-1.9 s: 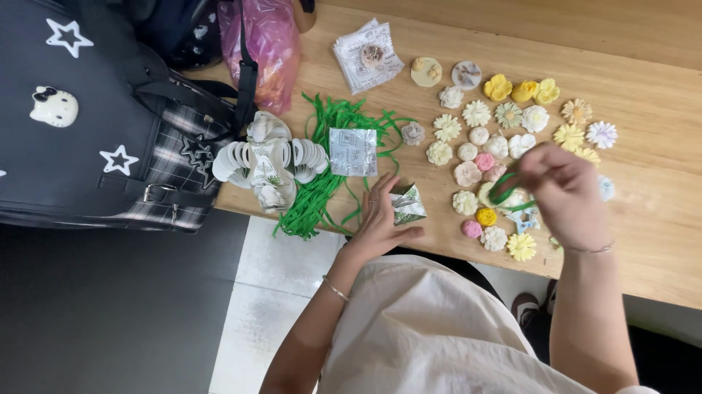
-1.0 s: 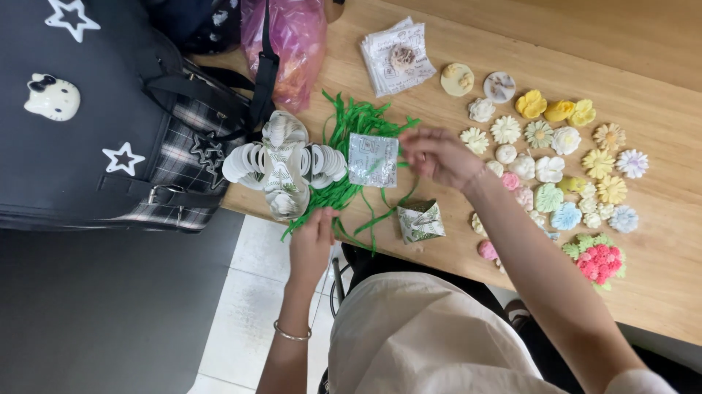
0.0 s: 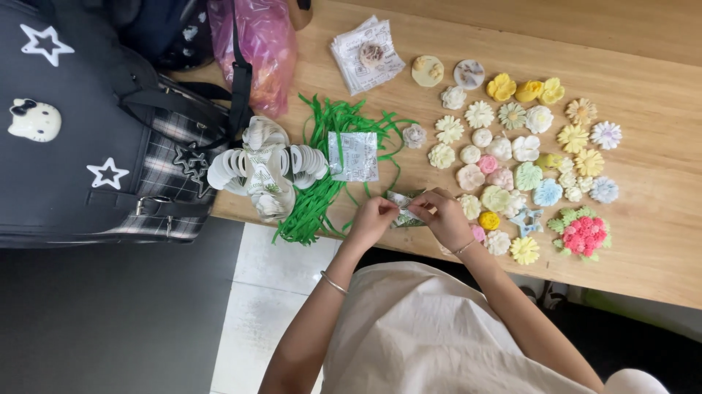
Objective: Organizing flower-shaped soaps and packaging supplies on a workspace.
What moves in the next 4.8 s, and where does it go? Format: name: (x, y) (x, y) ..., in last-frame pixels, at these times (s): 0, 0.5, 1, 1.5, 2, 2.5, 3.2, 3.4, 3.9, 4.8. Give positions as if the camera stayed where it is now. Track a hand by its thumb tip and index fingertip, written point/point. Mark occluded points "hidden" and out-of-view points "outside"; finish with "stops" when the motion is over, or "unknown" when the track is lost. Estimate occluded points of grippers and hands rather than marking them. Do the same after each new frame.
leaf-patterned folding paper gift box: (405, 210) (408, 216) (416, 209) (418, 211) (421, 211) (419, 219) (433, 240) stops
printed plastic sachet: hidden hidden hidden hidden hidden (412, 215) (424, 204) (427, 209) (430, 206) (411, 180)
white marbled star-shaped soap: hidden hidden hidden hidden hidden hidden hidden (429, 216) (430, 209) (414, 188)
left hand: (397, 209)/(392, 207) (402, 210)/(400, 208) (407, 206)/(394, 206) (410, 203)/(394, 208) (422, 210)/(414, 194) (400, 210)/(391, 211) (423, 202)/(416, 195) (420, 212)/(422, 199) (401, 197)/(414, 192) (408, 204)/(406, 193)
right hand: (411, 211)/(411, 204) (409, 211)/(413, 204) (447, 211)/(443, 205) (426, 205)/(427, 207) (426, 200)/(418, 201) (404, 224)/(424, 192) (436, 203)/(443, 191) (438, 204)/(442, 194) (440, 201)/(447, 189) (437, 202)/(437, 191)

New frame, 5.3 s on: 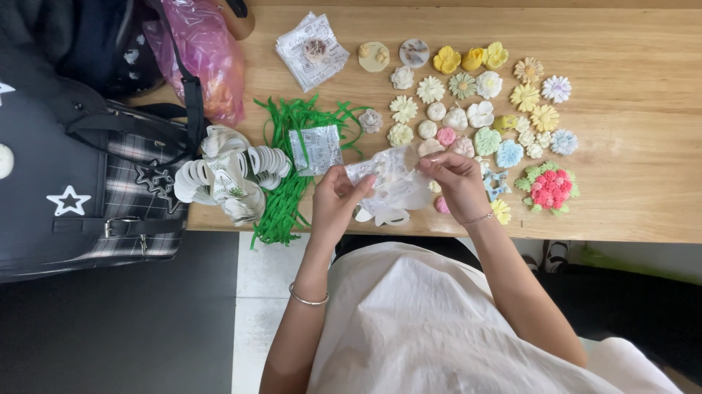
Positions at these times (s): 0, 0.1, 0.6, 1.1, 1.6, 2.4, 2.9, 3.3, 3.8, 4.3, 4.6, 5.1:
printed plastic sachet: (385, 181) (386, 182) (385, 185) (370, 187) (331, 193) (337, 198) (337, 199) (338, 199) (338, 198) (340, 197) (340, 193) (341, 191)
white marbled star-shaped soap: (387, 180) (387, 180) (385, 186) (384, 197) (431, 155) (432, 162) (435, 165) (443, 169) (441, 162) (427, 171) (421, 166) (417, 147)
left hand: (373, 183)/(365, 176) (370, 175)/(360, 175) (373, 169)/(363, 171) (361, 171)/(351, 175) (312, 180)/(308, 186) (318, 185)/(316, 188) (319, 187)/(317, 188) (320, 185)/(318, 189) (323, 184)/(321, 186) (326, 181)/(325, 186) stops
right hand: (428, 166)/(424, 164) (437, 164)/(425, 170) (415, 182)/(394, 173) (397, 197)/(386, 184) (452, 152)/(432, 144) (457, 162)/(441, 138) (458, 166)/(445, 142) (469, 150)/(440, 156) (463, 154)/(417, 159) (440, 160)/(426, 156) (428, 177)/(429, 152) (422, 159)/(426, 134)

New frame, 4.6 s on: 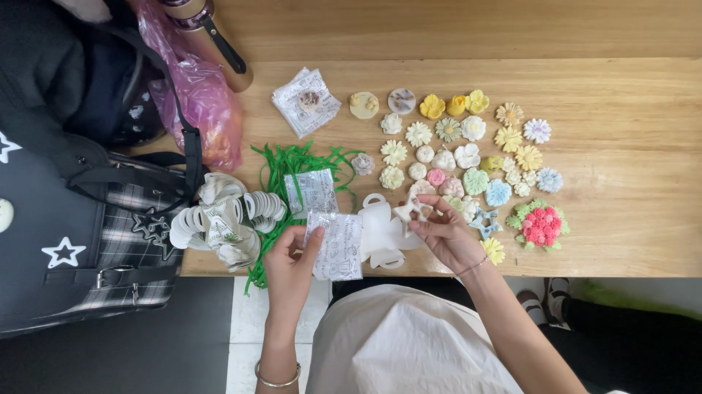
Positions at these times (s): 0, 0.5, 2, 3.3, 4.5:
printed plastic sachet: (333, 245) (334, 241) (353, 211) (362, 234) (347, 160)
white marbled star-shaped soap: (414, 213) (409, 195) (363, 138) stops
silvery printed plastic sachet: (311, 193) (311, 193) (311, 193) (311, 193) (345, 177)
left hand: (321, 232)/(320, 236) (323, 229)/(319, 232) (342, 232)/(300, 194) (310, 232)/(319, 234) (313, 170)/(283, 158)
right hand: (420, 224)/(421, 200) (414, 207)/(417, 183) (373, 203)/(370, 196) (377, 197)/(383, 213) (359, 138)/(364, 132)

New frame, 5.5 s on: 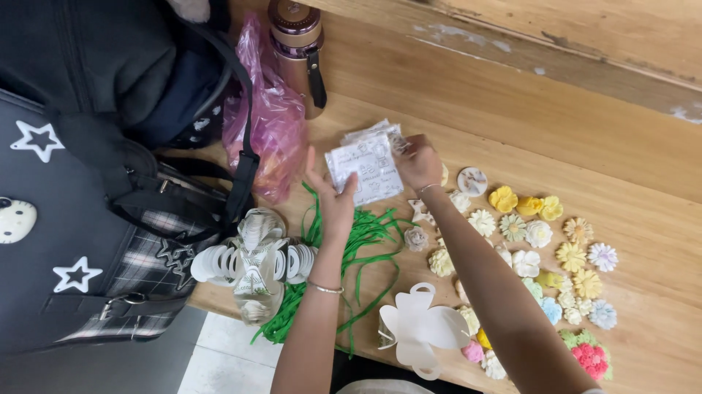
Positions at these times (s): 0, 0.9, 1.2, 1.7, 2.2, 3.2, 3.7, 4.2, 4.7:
leaf-patterned folding paper gift box: (420, 329) (420, 329) (426, 327) (414, 293) (341, 226) (266, 256) (271, 248) (263, 255) (260, 269)
printed plastic sachet: (364, 171) (378, 153) stops
silvery printed plastic sachet: (366, 174) (378, 157) stops
round brown-and-cream soap: (400, 144) (380, 154) stops
left hand: (354, 175)/(311, 148) (401, 254)/(387, 233) (394, 344)/(391, 315) (342, 364)/(346, 333) (234, 285)/(240, 273) (257, 309)/(211, 270) (277, 308)/(244, 295) (289, 298)/(261, 277) (279, 322)/(262, 313)
right hand: (391, 155)/(406, 142) (404, 169)/(420, 150) (462, 299)/(475, 278) (441, 308)/(448, 281) (323, 253)/(314, 226) (282, 243)/(262, 237) (284, 242)/(288, 222) (301, 262)/(298, 248) (418, 323)/(413, 316)

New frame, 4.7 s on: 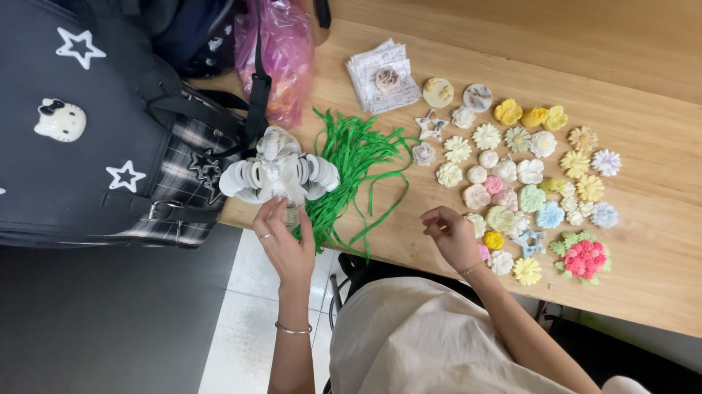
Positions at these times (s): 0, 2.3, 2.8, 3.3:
leaf-patterned folding paper gift box: (280, 177) (309, 179) stops
right hand: (430, 225)/(425, 220) (605, 282)/(605, 277) (594, 272)/(593, 269) (614, 270)/(616, 267)

